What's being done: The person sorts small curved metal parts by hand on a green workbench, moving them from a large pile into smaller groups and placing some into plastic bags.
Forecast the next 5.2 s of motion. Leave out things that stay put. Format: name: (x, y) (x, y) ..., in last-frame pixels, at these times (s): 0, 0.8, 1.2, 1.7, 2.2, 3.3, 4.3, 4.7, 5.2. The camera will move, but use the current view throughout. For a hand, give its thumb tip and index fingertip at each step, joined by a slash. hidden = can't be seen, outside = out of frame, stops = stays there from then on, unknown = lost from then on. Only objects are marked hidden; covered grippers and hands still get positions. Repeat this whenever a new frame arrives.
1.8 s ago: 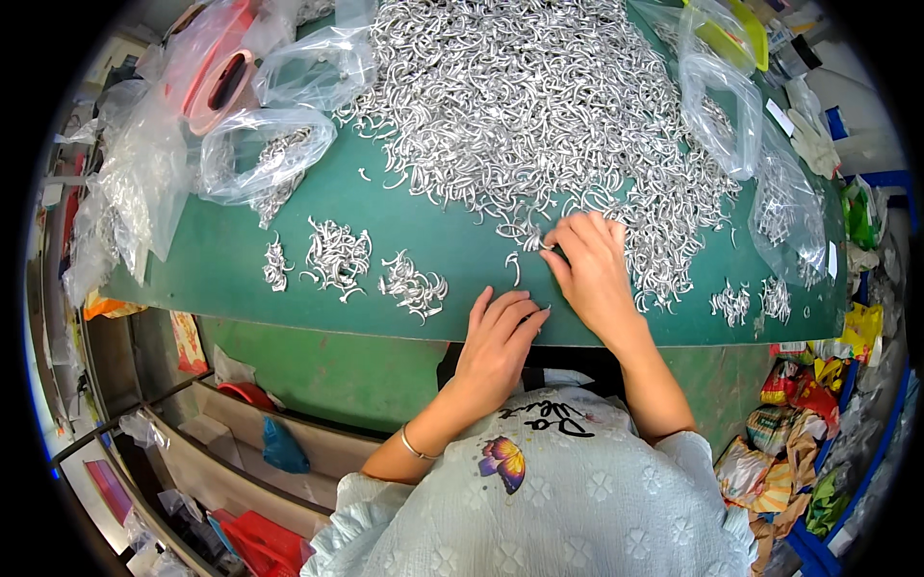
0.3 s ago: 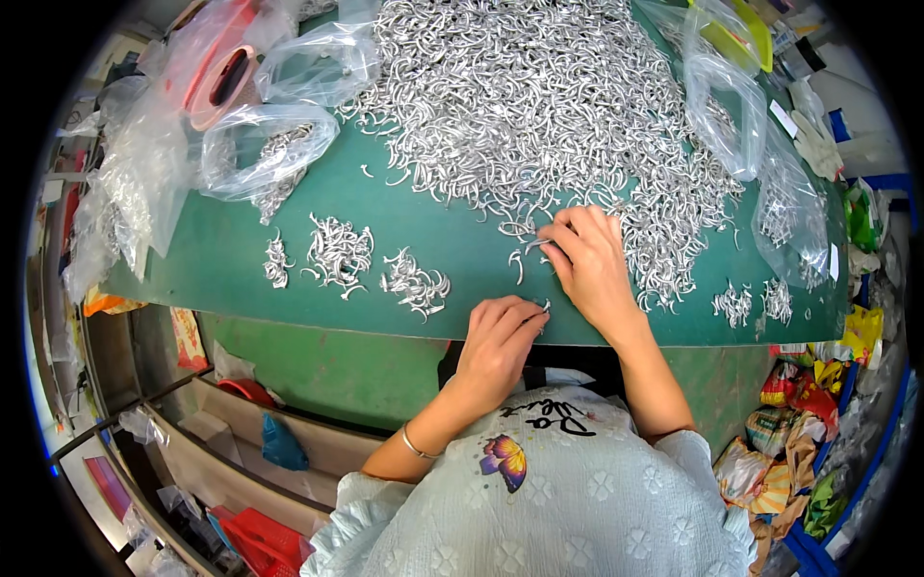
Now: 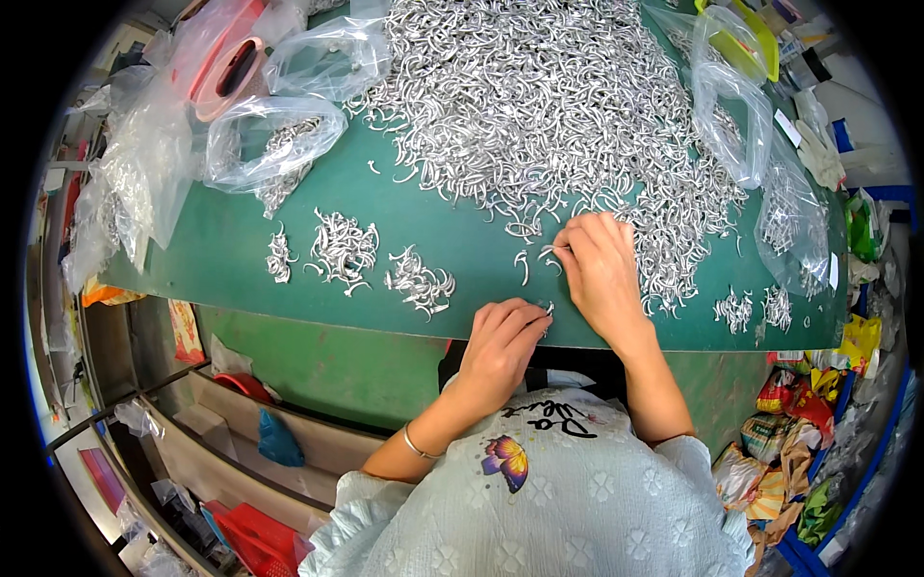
small bunch of curved silver metal parts: (549, 309) hidden hidden (522, 306) (525, 307) (532, 304) (381, 219) hidden hidden
few curved silver metal parts: (547, 254) (493, 273) (483, 276) (539, 250) (564, 249) (555, 269) (559, 263) (559, 263) (540, 299)
left hand: (534, 338)/(546, 319) (534, 342)/(543, 320) (533, 344)/(540, 328) (515, 332)/(519, 314) (520, 336)/(524, 314) (518, 326)/(533, 302) (383, 232)/(378, 216) (355, 247)/(348, 226) (554, 325)/(530, 268)
right hand: (557, 252)/(558, 245) (499, 282)/(505, 270) (486, 278)/(494, 273) (538, 252)/(544, 246) (556, 257)/(540, 241) (558, 263)/(548, 255) (557, 260)/(548, 254) (561, 259)/(551, 254) (548, 310)/(529, 272)

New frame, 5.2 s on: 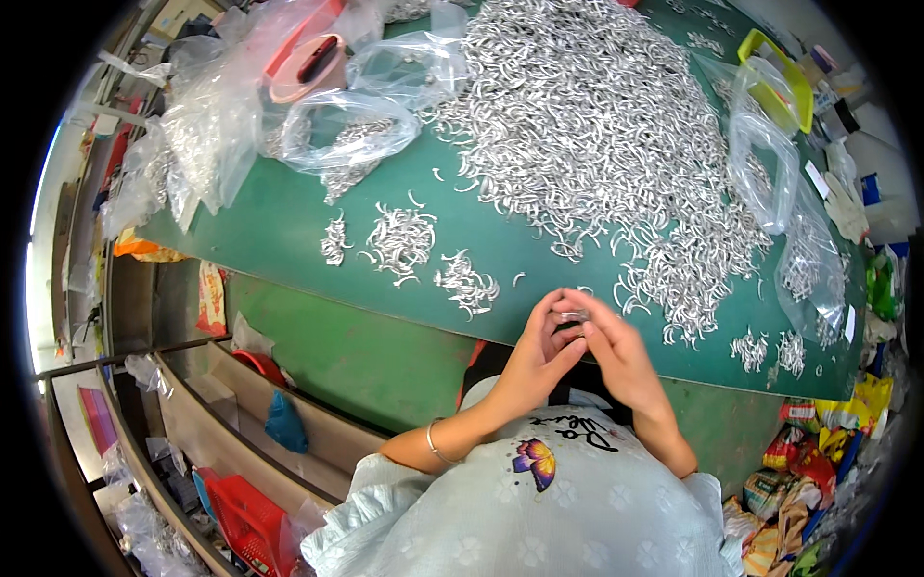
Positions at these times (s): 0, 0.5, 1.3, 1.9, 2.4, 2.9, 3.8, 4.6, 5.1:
few curved silver metal parts: (573, 316) (558, 315) (535, 313) (537, 308) (566, 315) (548, 302) hidden (559, 304) (547, 300)
curved silver metal part: hidden hidden (598, 277) (600, 278) (585, 295) stops
left hand: (583, 342)/(567, 287) (553, 314)/(572, 304) (540, 311)/(551, 288) (555, 309)/(558, 277) (566, 322)/(562, 304) (555, 305)/(559, 276) (559, 327)/(579, 301) (551, 314)/(567, 289) (537, 294)/(544, 270)
right hand: (579, 327)/(566, 291) (578, 275)/(578, 245) (606, 283)/(611, 269) (605, 288)/(610, 282) (589, 307)/(594, 302) (585, 308)/(589, 300) (610, 285)/(616, 273) (613, 291)/(621, 282) (604, 281)/(610, 277)

